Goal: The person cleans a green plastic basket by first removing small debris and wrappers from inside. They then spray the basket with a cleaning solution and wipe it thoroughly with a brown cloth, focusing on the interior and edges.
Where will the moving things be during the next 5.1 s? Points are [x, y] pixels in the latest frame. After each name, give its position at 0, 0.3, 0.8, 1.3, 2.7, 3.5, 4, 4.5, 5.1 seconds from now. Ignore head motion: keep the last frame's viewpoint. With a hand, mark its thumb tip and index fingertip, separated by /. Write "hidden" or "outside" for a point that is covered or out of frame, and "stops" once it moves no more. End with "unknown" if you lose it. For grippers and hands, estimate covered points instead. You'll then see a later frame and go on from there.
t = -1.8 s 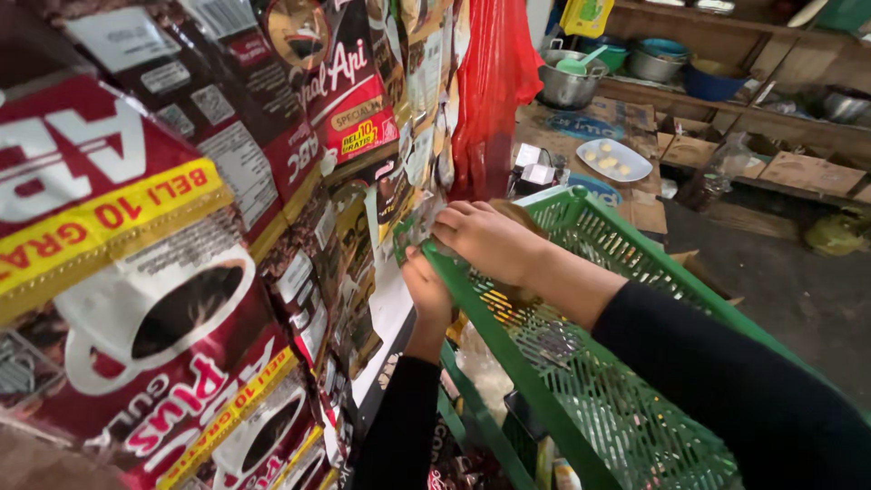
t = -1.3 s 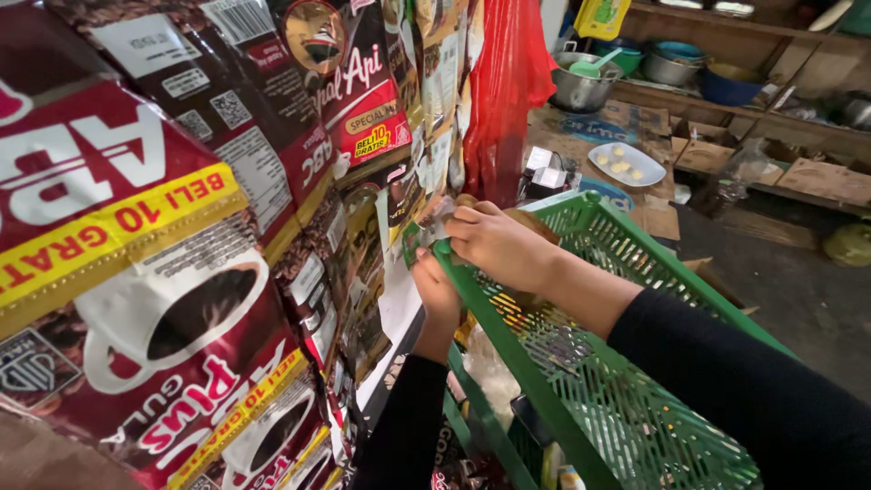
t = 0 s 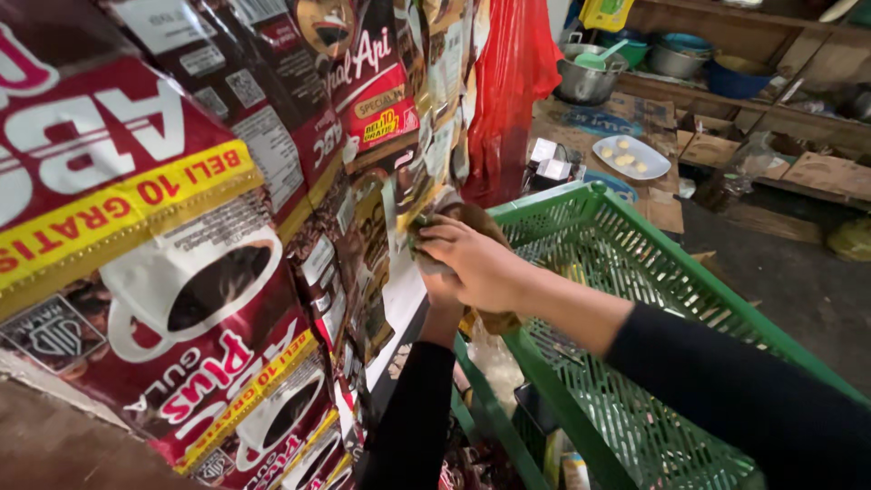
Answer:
brown cloth: [476, 231] [486, 283] [516, 210] [568, 232] [515, 227] [533, 241] [521, 287] [579, 241] [583, 231]
left hand: [452, 240]/[453, 233] [441, 235]/[452, 244] [436, 236]/[460, 249] [432, 237]/[459, 256] [436, 237]/[460, 232] [429, 235]/[458, 255] [431, 232]/[454, 253] [434, 238]/[454, 257] [427, 238]/[452, 258]
right hand: [452, 282]/[419, 248] [503, 341]/[476, 333] [452, 233]/[451, 209] [556, 188]/[559, 176] [469, 263]/[453, 245] [456, 244]/[457, 228] [488, 265]/[486, 257] [560, 210]/[547, 179] [592, 227]/[591, 204]

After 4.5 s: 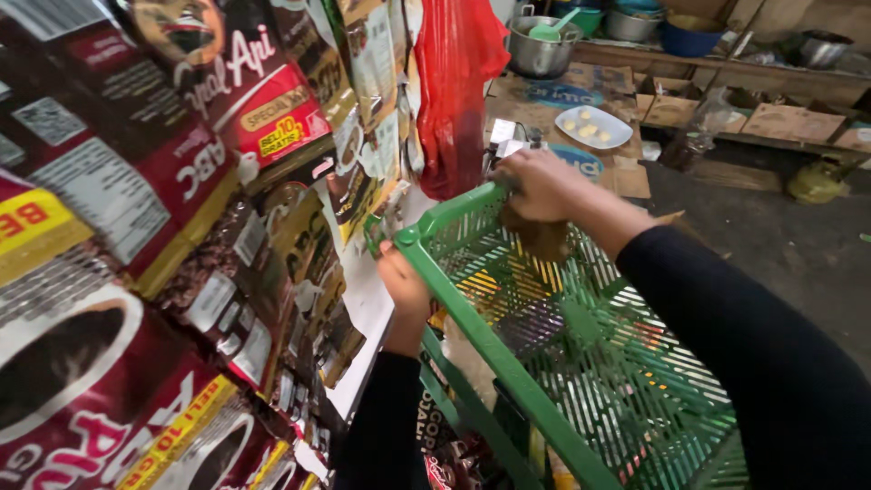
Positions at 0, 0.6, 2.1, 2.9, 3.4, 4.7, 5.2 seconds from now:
brown cloth: [538, 231] [541, 220] [570, 329] [545, 348] [508, 410] [468, 348] [382, 275]
left hand: [390, 244]/[414, 261] [381, 246]/[411, 263] [367, 241]/[403, 238] [364, 247]/[398, 234] [372, 243]/[399, 252] [382, 231]/[416, 236] [398, 238]/[413, 234]
right hand: [515, 202]/[499, 171] [550, 215]/[546, 192] [594, 335]/[564, 344] [601, 408]/[543, 407] outside/[537, 478] [497, 449]/[465, 442] [371, 263]/[351, 248]

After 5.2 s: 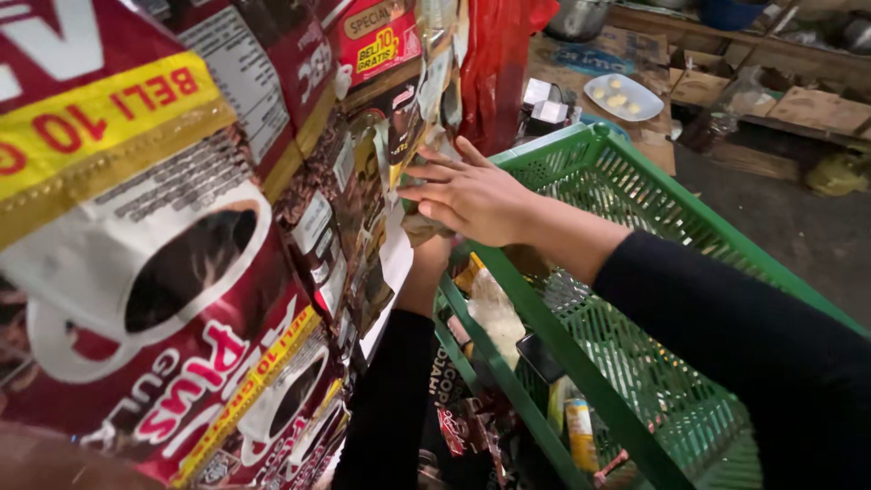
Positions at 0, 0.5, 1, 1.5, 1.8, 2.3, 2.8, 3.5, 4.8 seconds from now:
brown cloth: [433, 225] [554, 306] [663, 435] [529, 330] [622, 345] [698, 444] [651, 440] [707, 426] [669, 419]
left hand: [434, 192]/[448, 190] [426, 184]/[453, 202] [418, 182]/[441, 188] [563, 387]/[439, 318] [599, 406]/[605, 359] outside/[701, 467] outside outside/[737, 463] outside/[675, 488]
right hand: [424, 210]/[400, 194] [560, 404]/[522, 362] outside/[685, 488] outside/[773, 393] [800, 418]/[742, 395] [797, 400]/[728, 394] [798, 409]/[731, 406] [791, 402]/[752, 401] [784, 413]/[748, 407]

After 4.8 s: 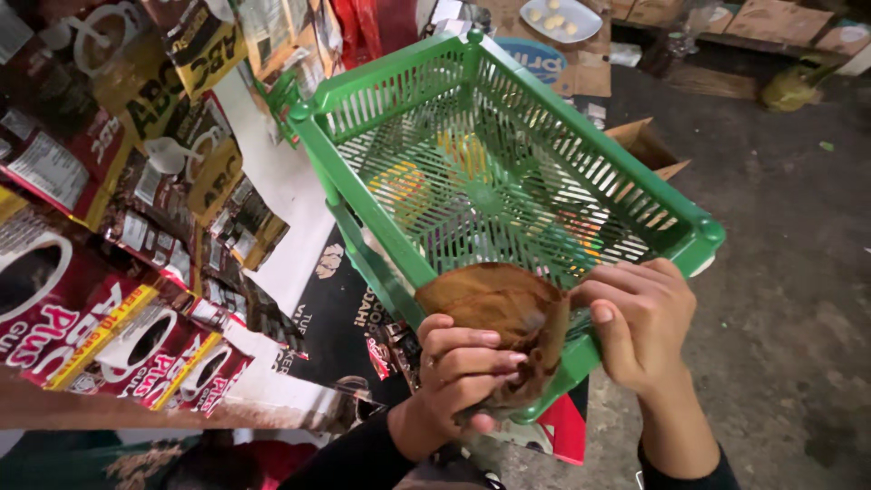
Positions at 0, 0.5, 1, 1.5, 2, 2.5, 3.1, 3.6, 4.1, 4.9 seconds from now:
brown cloth: [501, 316] [448, 363] [650, 341] [590, 353] [582, 368] [604, 332] [661, 263] [576, 357] [565, 367] [566, 373]
left hand: [490, 424]/[504, 377] [413, 423]/[434, 387] outside/[657, 424] [522, 337]/[502, 339] [513, 334]/[495, 337] [512, 334]/[494, 338] [498, 339]/[494, 336] [505, 332]/[499, 334] [505, 336]/[497, 337] [500, 343]/[495, 341]
right hand: [588, 299]/[577, 300] [594, 297]/[575, 311] [708, 451]/[769, 377] [516, 428]/[542, 364] [520, 417]/[563, 399] [584, 425]/[601, 368] [691, 273]/[663, 250] [515, 404]/[549, 422] [482, 414]/[496, 430] [502, 446]/[502, 430]

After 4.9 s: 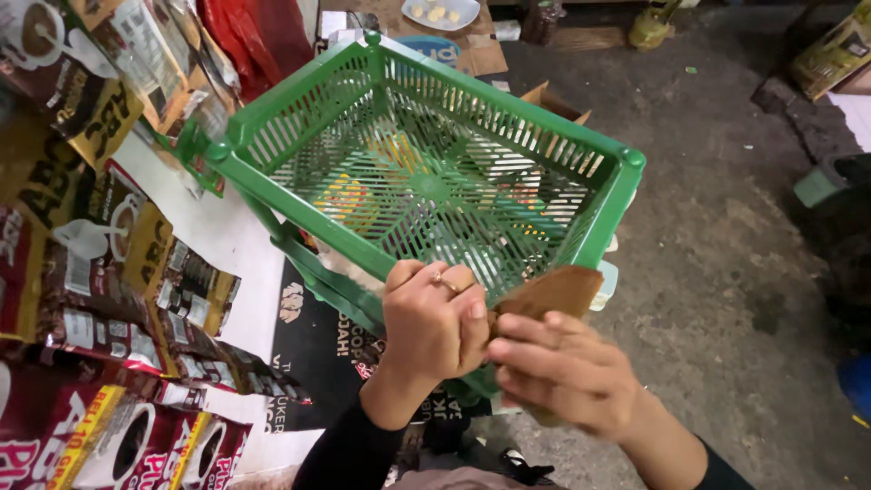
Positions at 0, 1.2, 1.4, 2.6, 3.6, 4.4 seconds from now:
brown cloth: [547, 302] [505, 406] [499, 404] [565, 362] [600, 402] [501, 260]
left hand: [481, 297]/[477, 298] [483, 288]/[474, 298] [479, 284]/[470, 295] [483, 286]/[474, 297] [489, 290]/[477, 300] [256, 217]/[235, 191]
right hand: [514, 387]/[510, 372] [534, 364]/[574, 323] [544, 363]/[575, 322] [552, 381]/[522, 332] [513, 375]/[524, 328] [457, 373]/[405, 344]

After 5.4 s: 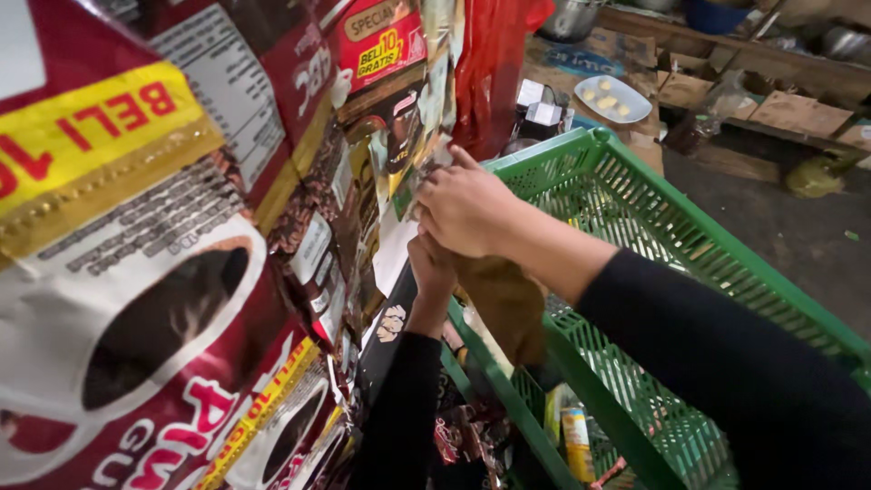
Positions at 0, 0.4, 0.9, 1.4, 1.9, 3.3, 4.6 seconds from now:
brown cloth: [497, 293] [587, 407] [595, 392] [429, 253] [443, 238] [427, 259] [418, 245]
left hand: [426, 225]/[446, 228] [427, 226]/[456, 236] [508, 408]/[504, 350] [457, 200]/[427, 187] [447, 205]/[437, 205] [430, 219]/[425, 200] [420, 209]/[421, 189]
right hand: [424, 220]/[429, 203] [507, 341]/[499, 322] [633, 478]/[565, 390] outside/[671, 441] outside/[671, 455] [681, 485]/[652, 439] [682, 481]/[662, 444]

